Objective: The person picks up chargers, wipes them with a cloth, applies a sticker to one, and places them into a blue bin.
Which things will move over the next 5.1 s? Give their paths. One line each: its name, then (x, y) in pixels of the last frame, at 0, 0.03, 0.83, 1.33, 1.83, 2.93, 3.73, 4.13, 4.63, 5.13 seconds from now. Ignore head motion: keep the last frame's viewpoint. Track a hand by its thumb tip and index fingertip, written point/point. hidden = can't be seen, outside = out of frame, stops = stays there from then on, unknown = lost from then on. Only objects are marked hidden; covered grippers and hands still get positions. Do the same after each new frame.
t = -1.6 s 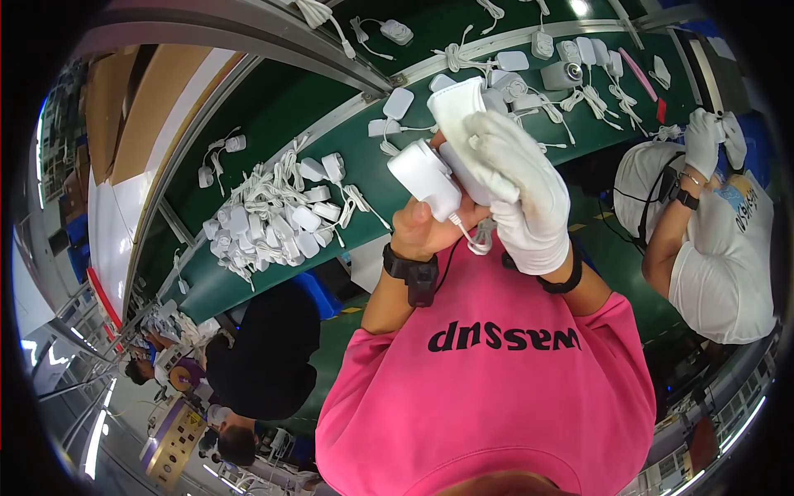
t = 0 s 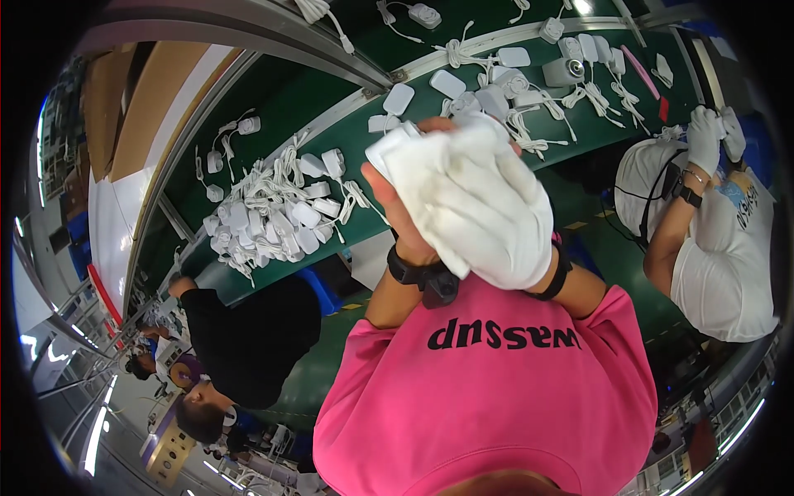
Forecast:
white charger with cable: (392, 150) (398, 155) (401, 171) (389, 169) (403, 157) (392, 157) (426, 154) (407, 149) (408, 163) (424, 159)
white charger with cable: (484, 128) (485, 133) (469, 140) (469, 139) (468, 138) (450, 145) (489, 145) (488, 130) (477, 131) (476, 112)
white wiping cloth: (432, 186) (439, 193) (477, 205) (442, 165) (452, 191) (589, 77) (539, 96) (436, 192) (478, 206) (495, 156)
left hand: (350, 165)/(437, 131) (357, 164)/(444, 134) (348, 177)/(450, 129) (348, 181)/(433, 134) (346, 178)/(429, 127) (352, 154)/(422, 119) (368, 148)/(460, 117) (388, 149)/(458, 132) (349, 168)/(453, 120) (411, 177)/(446, 121)
right hand: (459, 242)/(444, 215) (457, 243)/(444, 218) (480, 245)/(473, 228) (466, 230)/(459, 203) (459, 230)/(451, 209) (615, 83)/(620, 80) (547, 149)/(544, 118) (461, 231)/(457, 199) (467, 225)/(465, 183) (527, 195)/(529, 138)

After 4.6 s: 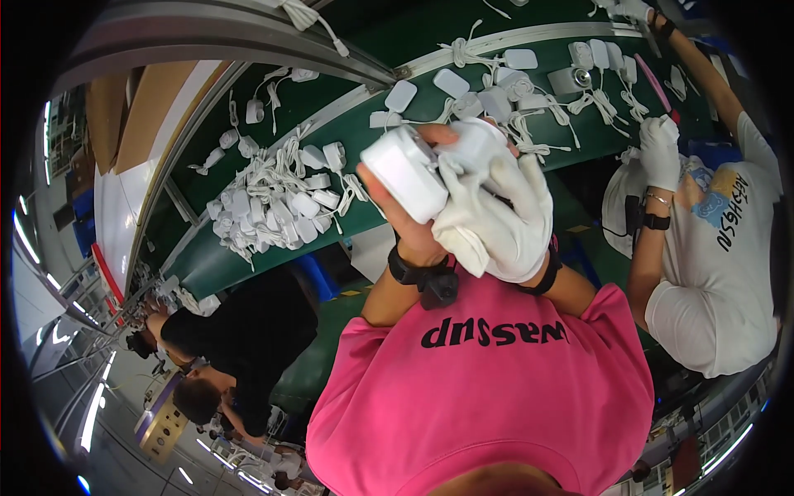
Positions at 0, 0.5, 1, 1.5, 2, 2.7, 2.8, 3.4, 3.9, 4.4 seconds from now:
white charger with cable: (404, 174) (420, 171) (459, 173) (436, 152) (428, 149) (450, 159) (452, 163) (463, 165) (450, 151) (550, 140)
white charger with cable: (473, 146) (473, 129) (490, 131) (506, 131) (505, 141) (487, 144) (490, 148) (497, 155) (494, 128) (585, 138)
white wiping cloth: (469, 217) (485, 175) (519, 105) (507, 102) (499, 115) (523, 140) (528, 143) (533, 140) (490, 178) (598, 219)
left hand: (349, 175)/(450, 135) (406, 189)/(444, 134) (472, 199)/(430, 110) (405, 145)/(410, 102) (405, 149)/(408, 101) (470, 157)/(458, 120) (469, 160)/(460, 125) (466, 168)/(476, 131) (457, 160)/(484, 123) (562, 133)/(571, 100)
right hand: (457, 234)/(457, 195) (513, 213)/(519, 160) (510, 147)/(512, 110) (522, 132)/(498, 110) (516, 147)/(503, 119) (514, 141)/(496, 123) (514, 139)/(498, 122) (533, 156)/(549, 141) (491, 188)/(494, 160) (585, 232)/(594, 218)

